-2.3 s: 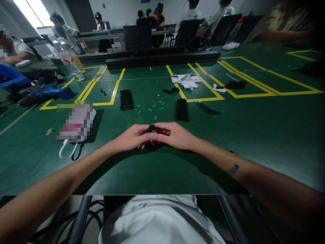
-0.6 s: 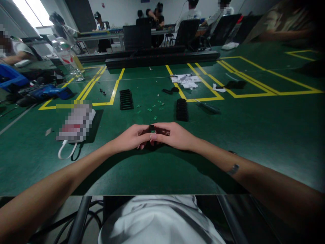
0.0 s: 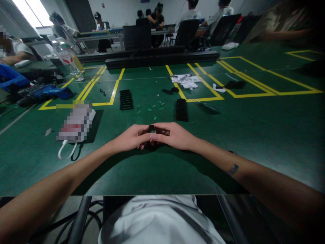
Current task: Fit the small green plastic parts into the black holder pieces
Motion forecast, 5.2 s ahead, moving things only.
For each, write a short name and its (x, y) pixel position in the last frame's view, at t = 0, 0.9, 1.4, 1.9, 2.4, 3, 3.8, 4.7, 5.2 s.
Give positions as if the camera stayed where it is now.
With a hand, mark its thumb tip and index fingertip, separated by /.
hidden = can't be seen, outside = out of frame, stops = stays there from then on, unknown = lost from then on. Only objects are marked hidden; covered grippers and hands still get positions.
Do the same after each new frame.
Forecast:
left hand: (158, 136)/(155, 141) (157, 136)/(154, 141) (157, 136)/(155, 141) (158, 136)/(154, 141) (157, 136)/(155, 141) (157, 137)/(154, 140) (156, 135)/(153, 140) (155, 130)/(154, 135) (155, 128)/(156, 128)
right hand: (151, 138)/(152, 138) (152, 138)/(153, 139) (152, 138)/(153, 138) (151, 138)/(152, 138) (151, 138)/(151, 138) (154, 130)/(151, 138) (155, 129)/(146, 129) (155, 124)/(155, 133) (155, 124)/(155, 131)

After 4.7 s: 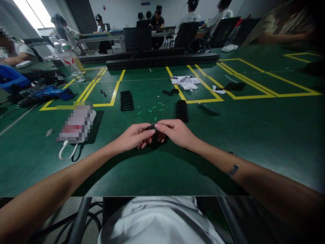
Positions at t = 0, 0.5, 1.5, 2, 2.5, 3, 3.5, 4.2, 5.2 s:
left hand: (156, 131)/(154, 137) (155, 129)/(156, 130) (154, 131)/(156, 131) (153, 131)/(156, 132) (153, 131)/(153, 134) stops
right hand: (156, 126)/(155, 134) (155, 126)/(155, 132) (155, 130)/(149, 124) (156, 131)/(148, 122) (155, 132)/(148, 123) (155, 133)/(148, 124) stops

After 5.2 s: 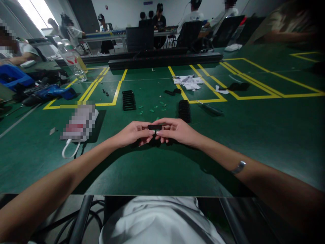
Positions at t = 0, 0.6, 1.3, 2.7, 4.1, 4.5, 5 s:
left hand: (155, 132)/(156, 136) (155, 133)/(157, 135) (155, 134)/(156, 136) (156, 139)/(162, 132) stops
right hand: (158, 134)/(151, 125) (158, 134)/(152, 126) (157, 135)/(152, 127) (157, 136)/(151, 133) stops

